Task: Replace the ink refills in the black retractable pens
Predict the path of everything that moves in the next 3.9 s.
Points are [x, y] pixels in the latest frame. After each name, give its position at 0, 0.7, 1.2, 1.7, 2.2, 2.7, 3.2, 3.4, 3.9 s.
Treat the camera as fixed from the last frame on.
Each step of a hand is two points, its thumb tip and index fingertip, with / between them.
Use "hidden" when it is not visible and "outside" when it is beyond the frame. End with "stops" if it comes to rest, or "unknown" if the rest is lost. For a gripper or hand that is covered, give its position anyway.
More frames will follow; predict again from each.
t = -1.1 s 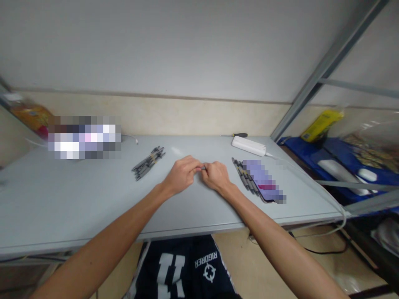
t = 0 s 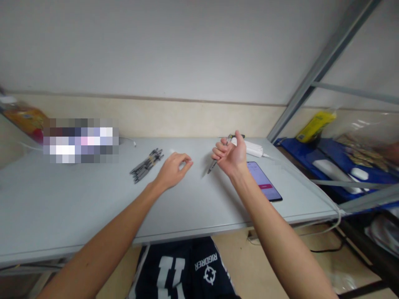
black retractable pen: [219, 155] [222, 156] [224, 157] [222, 158] [220, 164] [227, 168] [230, 171] [230, 171] hidden
black retractable pen: hidden hidden hidden hidden hidden hidden [156, 164] [164, 165] [180, 169]
left hand: [193, 164]/[192, 163] [186, 164]/[188, 165] [187, 166]/[189, 168] [187, 166]/[189, 168] [178, 158]/[181, 157] [161, 159]/[163, 155] [162, 161]/[164, 159] [170, 162]/[171, 162] [182, 170]/[186, 170]
right hand: [232, 131]/[227, 143] [232, 129]/[232, 146] [232, 130]/[231, 145] [230, 132]/[229, 144] [214, 150]/[211, 152] [223, 164]/[223, 160] [234, 176]/[236, 165] [234, 176]/[235, 168] [212, 178]/[212, 169]

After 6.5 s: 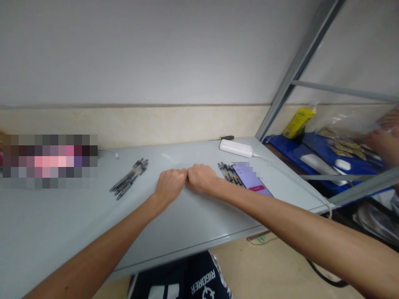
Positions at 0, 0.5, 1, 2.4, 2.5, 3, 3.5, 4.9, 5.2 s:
black retractable pen: [187, 175] [187, 168] [178, 170] [177, 167] [177, 168] [177, 167] [179, 163] [181, 168] [179, 165]
left hand: [180, 175]/[182, 177] [185, 170]/[184, 168] [171, 166]/[171, 170] [161, 161]/[157, 181] [161, 162]/[155, 182] [160, 163]/[152, 179] [158, 161]/[150, 175] [165, 164]/[163, 177] [162, 162]/[162, 171]
right hand: [189, 174]/[189, 176] [192, 169]/[194, 170] [183, 173]/[188, 173] [192, 167]/[192, 164] [191, 168]/[191, 165] [192, 170]/[193, 166] [205, 155]/[205, 156] [192, 164]/[195, 175] [194, 162]/[192, 164]

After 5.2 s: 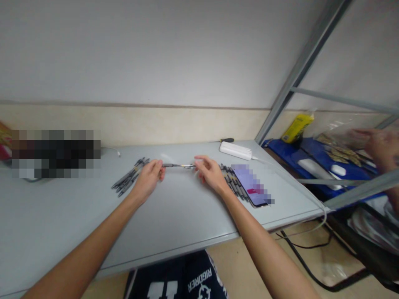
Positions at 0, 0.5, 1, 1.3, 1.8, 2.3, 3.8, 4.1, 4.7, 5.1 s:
black retractable pen: [180, 165] [182, 168] [180, 168] [178, 166] [179, 169] [181, 172] [186, 167] [188, 168] [208, 162] [211, 161]
left hand: [163, 161]/[163, 170] [165, 163]/[165, 171] [162, 161]/[160, 172] [162, 161]/[158, 172] [163, 162]/[158, 176] [166, 163]/[160, 177] [179, 178]/[175, 183] [185, 184]/[179, 183] [173, 171]/[167, 178] [167, 173]/[165, 176]
right hand: [195, 163]/[192, 165] [192, 167]/[191, 167] [189, 171]/[191, 171] [188, 171]/[189, 172] [187, 174]/[187, 166] [188, 171]/[186, 179] [189, 158]/[189, 168] [198, 150]/[192, 154] [217, 133]/[216, 149] [221, 129]/[221, 147]

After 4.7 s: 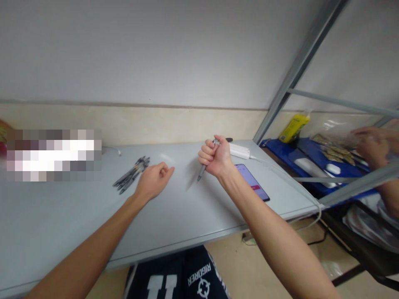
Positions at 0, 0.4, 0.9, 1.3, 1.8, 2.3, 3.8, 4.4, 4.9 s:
black retractable pen: [208, 160] [210, 159] [210, 157] [210, 160] [210, 172] [219, 170] hidden hidden hidden
left hand: [173, 169]/[167, 176] [167, 172]/[165, 174] [167, 173]/[167, 173] [167, 173]/[167, 172] [152, 167]/[150, 161] [141, 170]/[141, 163] [184, 185]/[186, 184] [185, 179]/[186, 180] [178, 182]/[180, 186]
right hand: [216, 132]/[215, 147] [220, 128]/[219, 145] [223, 125]/[217, 145] [217, 128]/[217, 146] [201, 160]/[202, 163] [219, 168]/[217, 162] [193, 196]/[192, 195] [189, 185]/[191, 190] [189, 175]/[189, 178]

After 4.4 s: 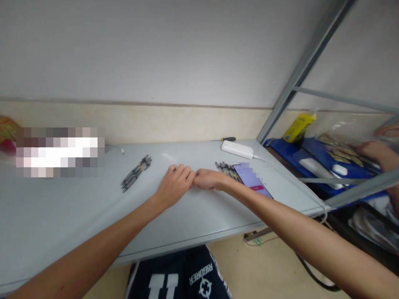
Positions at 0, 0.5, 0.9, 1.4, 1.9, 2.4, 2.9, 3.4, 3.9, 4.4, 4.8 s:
black retractable pen: [193, 178] [188, 175] [188, 169] [187, 168] [190, 168] [189, 166] [187, 164] stops
left hand: [188, 177]/[189, 179] [181, 181]/[183, 184] [186, 173]/[186, 173] [181, 168]/[183, 167] [178, 163]/[173, 176] [174, 160]/[171, 174] [171, 158]/[171, 171] [170, 158]/[166, 173] [165, 155]/[157, 167] [165, 155]/[157, 167] [167, 156]/[159, 169]
right hand: [191, 184]/[194, 189] [192, 174]/[192, 177] [194, 169]/[195, 169] [191, 167]/[194, 167] [192, 169]/[194, 167] [196, 163]/[197, 170] [200, 159]/[200, 172] [198, 163]/[198, 163] [210, 154]/[209, 153] [209, 155]/[208, 154] [204, 157]/[203, 156]

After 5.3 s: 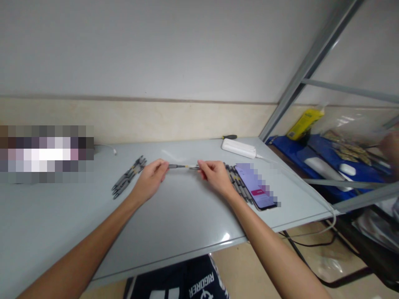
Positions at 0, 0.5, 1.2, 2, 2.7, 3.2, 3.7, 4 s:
black retractable pen: [185, 167] [185, 168] [184, 166] [184, 172] [186, 177] [185, 178] [192, 171] [211, 171]
left hand: [168, 163]/[166, 173] [170, 165]/[168, 168] [170, 166]/[167, 170] [172, 167]/[168, 170] [182, 171]/[180, 184] [183, 176]/[181, 187] [186, 176]/[186, 178] [175, 169]/[175, 171]
right hand: [198, 161]/[199, 175] [197, 162]/[198, 176] [193, 171]/[192, 163] [191, 174]/[190, 177] [184, 178]/[185, 175] [186, 178]/[188, 179] [205, 154]/[200, 160] [223, 134]/[214, 150]

